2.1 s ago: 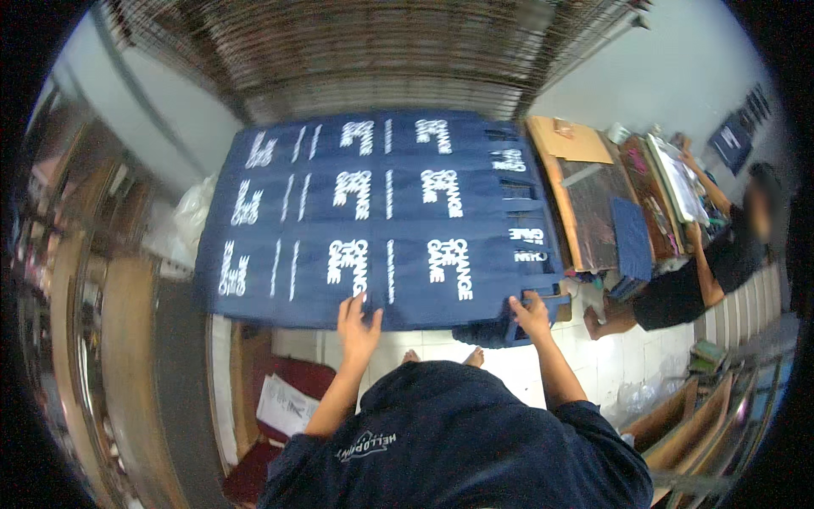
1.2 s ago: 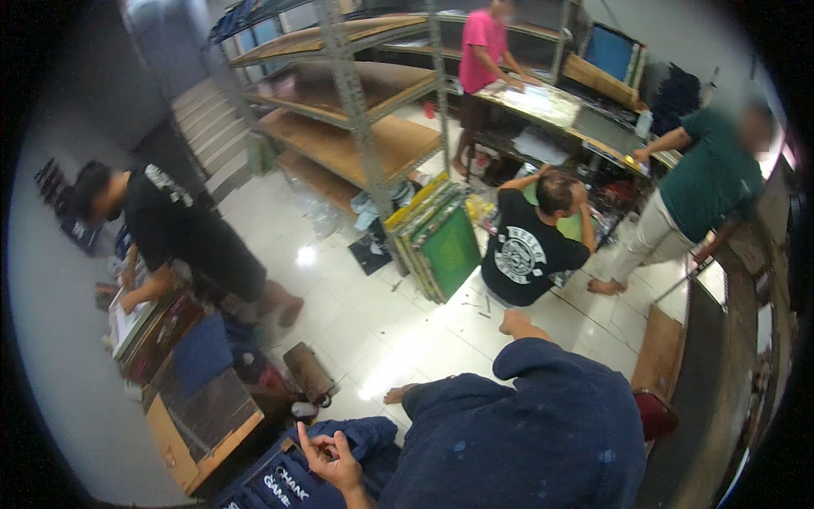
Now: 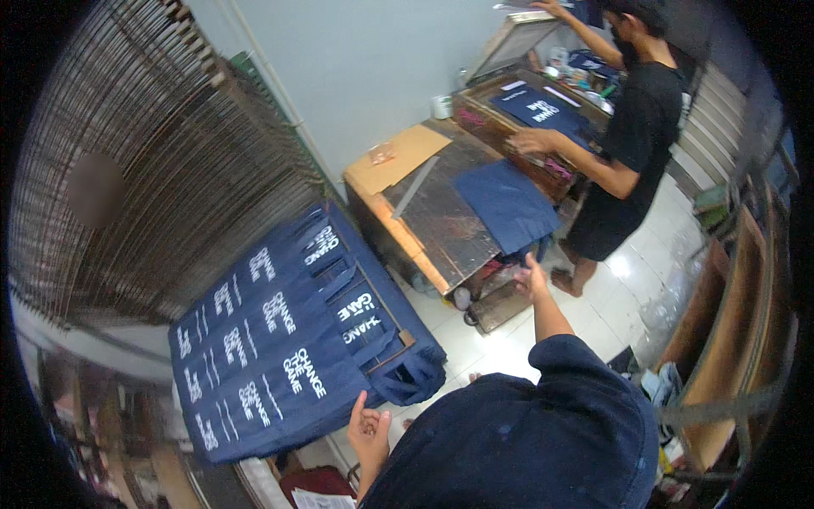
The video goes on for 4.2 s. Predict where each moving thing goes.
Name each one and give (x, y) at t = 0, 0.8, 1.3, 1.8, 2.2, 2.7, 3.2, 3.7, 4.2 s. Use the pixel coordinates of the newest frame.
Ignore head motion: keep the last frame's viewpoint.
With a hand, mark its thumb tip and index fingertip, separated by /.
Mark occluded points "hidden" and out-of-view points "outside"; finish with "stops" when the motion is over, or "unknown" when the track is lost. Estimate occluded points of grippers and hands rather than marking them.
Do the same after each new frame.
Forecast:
navy printed tote bag: (541, 108) (470, 233) (378, 240) (316, 253) (319, 246) stops
left hand: (388, 414)/(364, 394) (438, 282)/(433, 281) (360, 250)/(347, 229) (303, 293)/(290, 281) (308, 291)/(303, 283) (310, 294)/(303, 285) (303, 324)/(286, 317) (389, 443)/(382, 445) (435, 458)/(430, 464)
right hand: (530, 254)/(526, 261) (487, 243)/(475, 252) (471, 264)/(439, 274) (371, 257)/(365, 243) (371, 249)/(369, 238) (371, 248)/(369, 237) (436, 258)/(441, 249) (453, 275)/(455, 260) (462, 279)/(456, 261)

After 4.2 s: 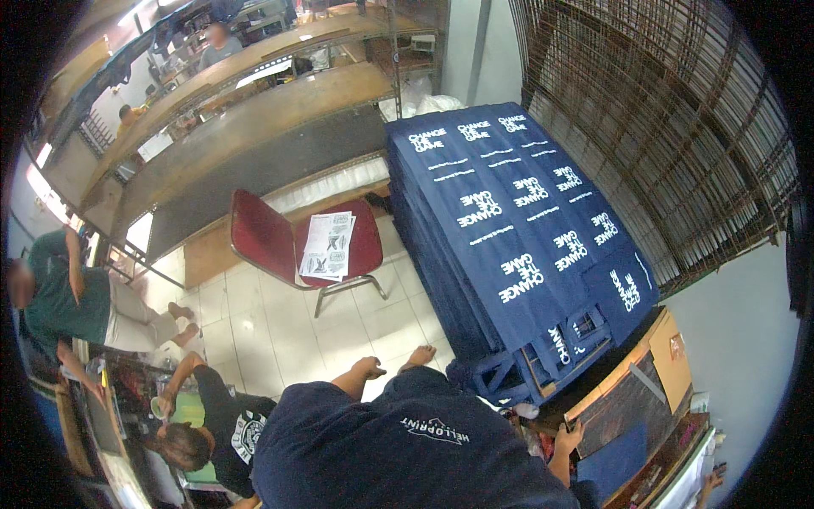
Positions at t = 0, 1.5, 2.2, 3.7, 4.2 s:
navy printed tote bag: (673, 491) (673, 491) (673, 491) (596, 336) (567, 338)
left hand: (387, 373)/(378, 364) (422, 350)/(416, 347) (411, 348)/(413, 340) (557, 322)/(569, 309) (512, 321)/(521, 305)
right hand: (563, 424)/(579, 419) (528, 457)/(540, 455) (601, 494)/(590, 483) (567, 404)/(576, 397) (542, 401)/(554, 397)

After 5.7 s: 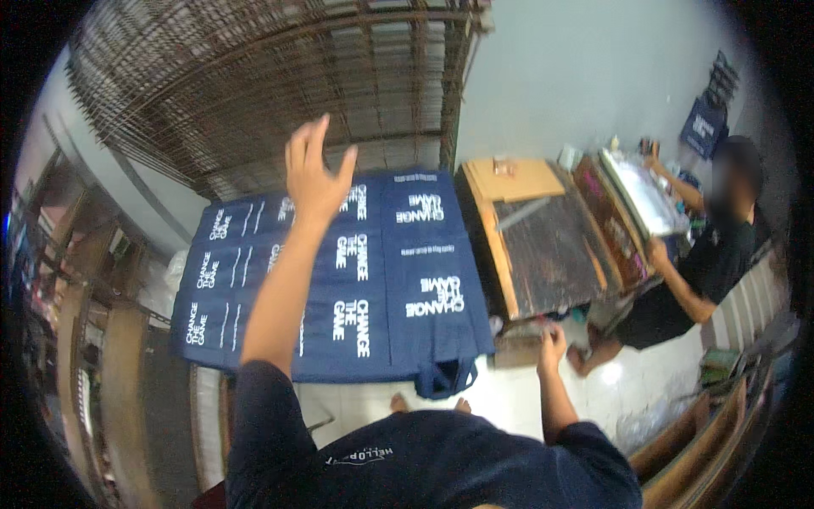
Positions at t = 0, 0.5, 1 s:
wire drying rack shelf: (312, 95) (305, 86) (324, 267)
left hand: (351, 155)/(328, 121) (364, 42)/(342, 23) (394, 324)/(379, 323)
right hand: (544, 329)/(549, 323) (567, 374)/(570, 372) (563, 347)/(564, 344)

